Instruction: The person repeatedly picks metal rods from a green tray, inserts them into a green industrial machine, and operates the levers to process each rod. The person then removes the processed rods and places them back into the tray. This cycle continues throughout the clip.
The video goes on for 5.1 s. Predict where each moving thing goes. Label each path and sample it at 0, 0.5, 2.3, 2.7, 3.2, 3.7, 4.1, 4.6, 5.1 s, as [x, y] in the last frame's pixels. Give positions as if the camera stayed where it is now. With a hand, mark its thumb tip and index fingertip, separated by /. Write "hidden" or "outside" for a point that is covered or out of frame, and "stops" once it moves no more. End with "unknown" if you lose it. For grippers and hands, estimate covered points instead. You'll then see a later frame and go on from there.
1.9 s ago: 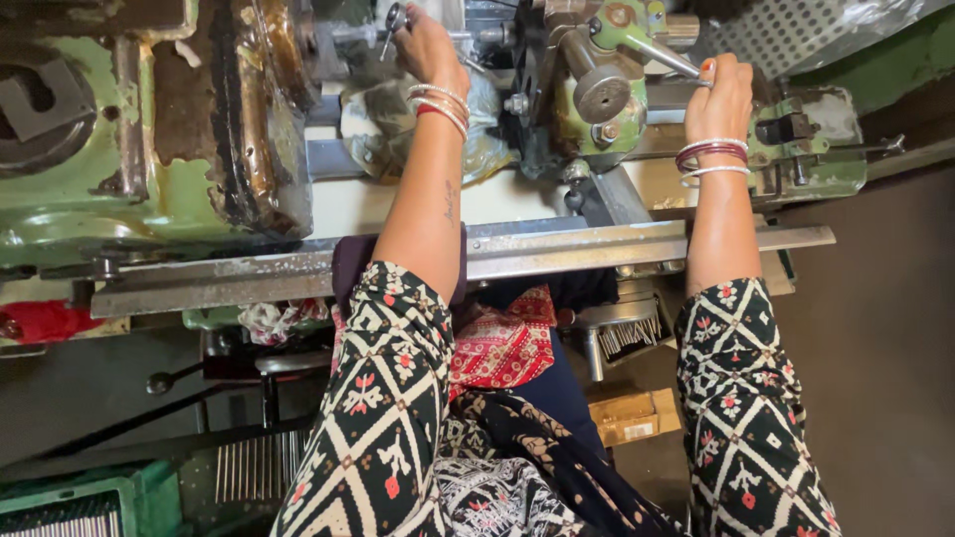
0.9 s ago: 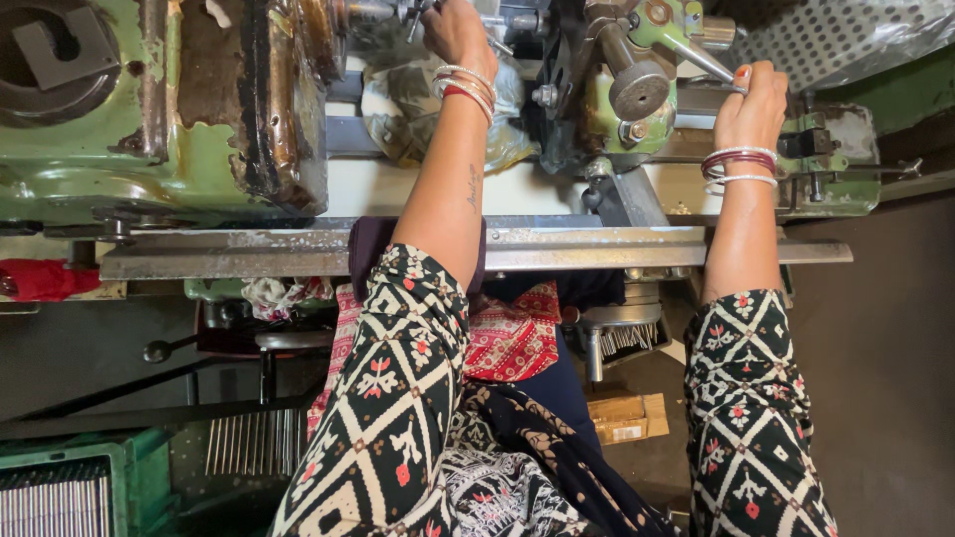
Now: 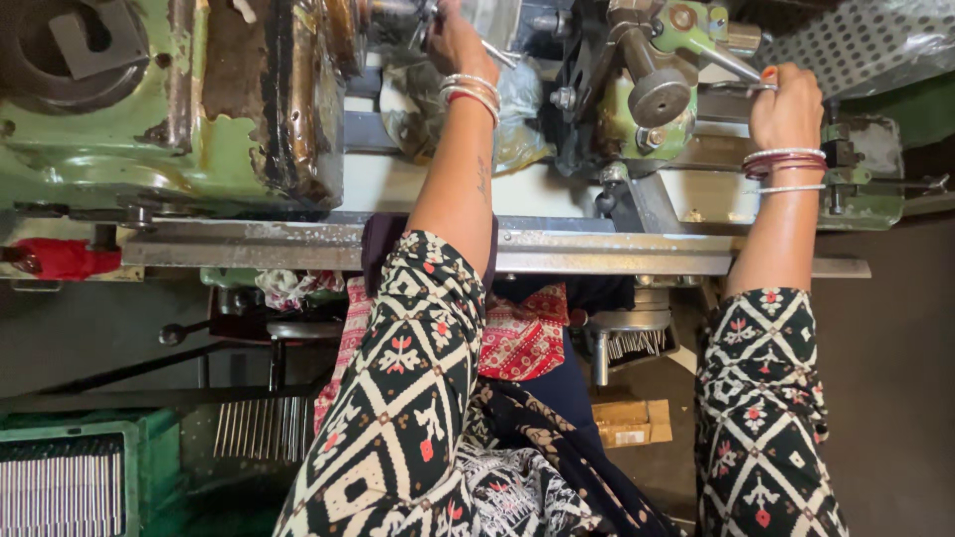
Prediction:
steel rod: [501, 41] [494, 52] hidden hidden [170, 361] [198, 379] [220, 393] [242, 417] [281, 374]
small metal ring clamp: hidden [427, 40] hidden [512, 32] [170, 354] [242, 369] [264, 365] [307, 385] [291, 346]
left hand: outside outside/[451, 3] [512, 55]/[499, 47] [520, 53]/[502, 13] [190, 335]/[169, 338] [251, 373]/[217, 369] [286, 373]/[256, 356] [300, 390]/[283, 378] [305, 370]/[285, 361]
right hand: [771, 69]/[769, 70] [773, 69]/[771, 71] [953, 257]/[943, 238] [720, 271]/[724, 251] [429, 329]/[427, 323] [275, 345]/[281, 362] [303, 361]/[305, 377] [307, 372]/[312, 389] [319, 321]/[318, 323]

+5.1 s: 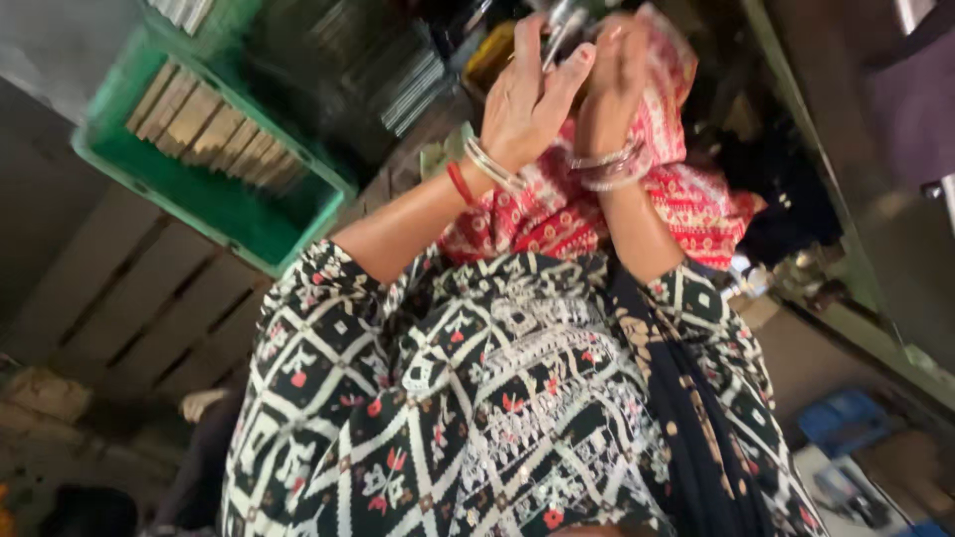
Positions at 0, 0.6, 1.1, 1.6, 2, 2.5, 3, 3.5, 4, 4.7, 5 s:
steel rod: [555, 42] [415, 73] [419, 100] [419, 100] [419, 100] [419, 100] [419, 100] [419, 100] [419, 100] hidden hidden
steel rod: hidden hidden hidden hidden hidden [276, 173] [147, 108] [607, 28] [617, 40] [631, 58] [722, 102]
small metal ring clamp: [570, 18] [617, 34] [640, 29] [635, 26] [651, 23] [646, 24] [619, 30] [619, 27] [636, 32] [665, 143] [676, 186]
left hand: [570, 63]/[544, 28] [414, 71]/[421, 67] [334, 79]/[357, 100] [376, 62]/[382, 71] [227, 110]/[228, 113] [306, 157]/[298, 137] [182, 99]/[164, 84] [606, 55]/outside [644, 48]/[653, 14] [664, 181]/[664, 159] [757, 215]/[751, 174]
right hand: [625, 22]/[613, 23] [641, 56]/[636, 70] [654, 57]/[643, 74] [651, 55]/[641, 77] [664, 48]/[652, 53] [658, 48]/[650, 58] [637, 44]/[634, 65] [640, 46]/[620, 66] [682, 47]/[668, 49] [644, 162]/[645, 190] [730, 189]/[718, 197]

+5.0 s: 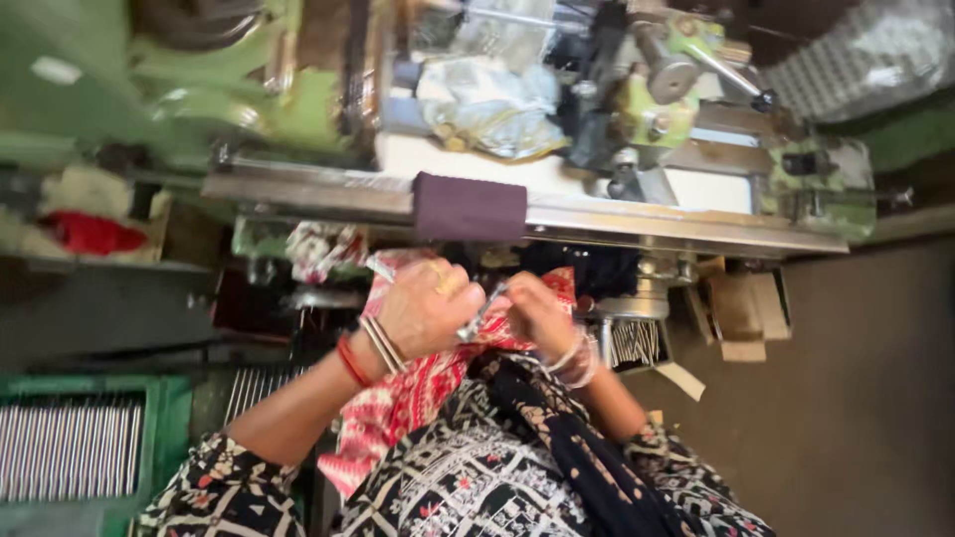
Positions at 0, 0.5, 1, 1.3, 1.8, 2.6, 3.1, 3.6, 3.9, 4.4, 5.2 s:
steel rod: hidden [547, 28] [547, 28] [547, 28] [547, 28] [518, 39] [520, 53] [429, 130] [367, 181] [252, 279] [289, 332]
steel rod: [403, 283] [543, 55] [536, 55] [541, 48] [541, 48] [520, 61] [516, 29] [506, 26] hidden hidden hidden
small metal ring clamp: hidden hidden hidden hidden hidden hidden [465, 44] [394, 125] [346, 179] [257, 279] [343, 302]
small metal ring clamp: [475, 321] outside [492, 9] [492, 6] [493, 4] [472, 20] [467, 16] [465, 19] hidden hidden hidden
left hand: [493, 310]/[464, 295] outside outside/[507, 2] outside outside outside/[490, 5] outside [548, 45]/[535, 42] [559, 38]/[539, 14] [269, 269]/[249, 268] [338, 312]/[321, 296]
right hand: [518, 288]/[520, 297] [778, 52]/[778, 40] [752, 97]/[758, 77] [753, 95]/[758, 81] [755, 90]/[760, 80] [757, 87]/[751, 87] [742, 114]/[743, 94] [832, 265]/[850, 253] [711, 265]/[716, 251] [467, 284]/[464, 292] [351, 292]/[355, 302]

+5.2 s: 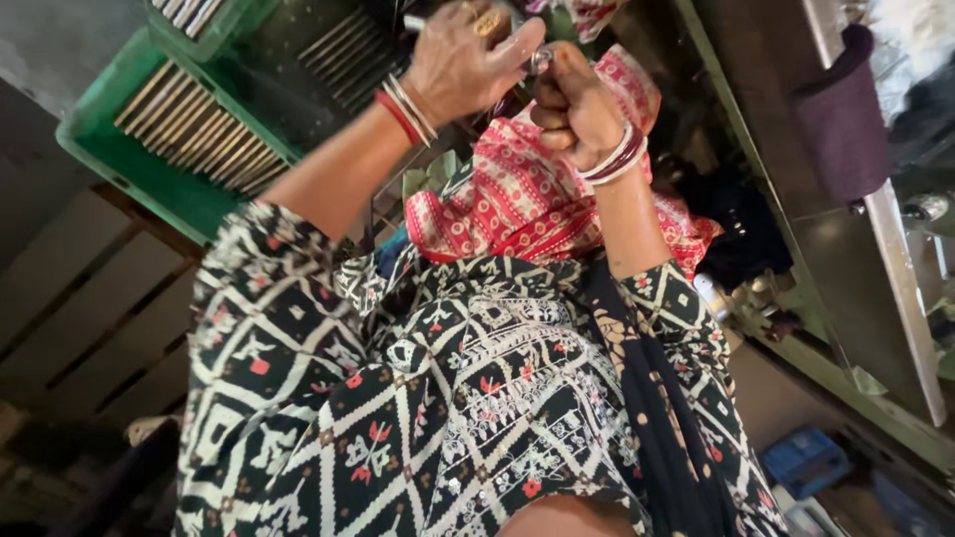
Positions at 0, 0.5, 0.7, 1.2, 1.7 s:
steel rod: [455, 33] [524, 72] [421, 80] [406, 105] hidden
small metal ring clamp: [539, 61] [536, 54] [617, 44] [594, 83] [590, 84]
left hand: [522, 65]/[535, 30] [537, 84]/[519, 57] [433, 97]/[435, 66] [408, 108]/[411, 83] [404, 93]/[411, 81]
right hand: [553, 58]/[547, 74] [579, 52]/[569, 58] [627, 72]/[621, 77] [601, 108]/[598, 114] [603, 108]/[594, 111]

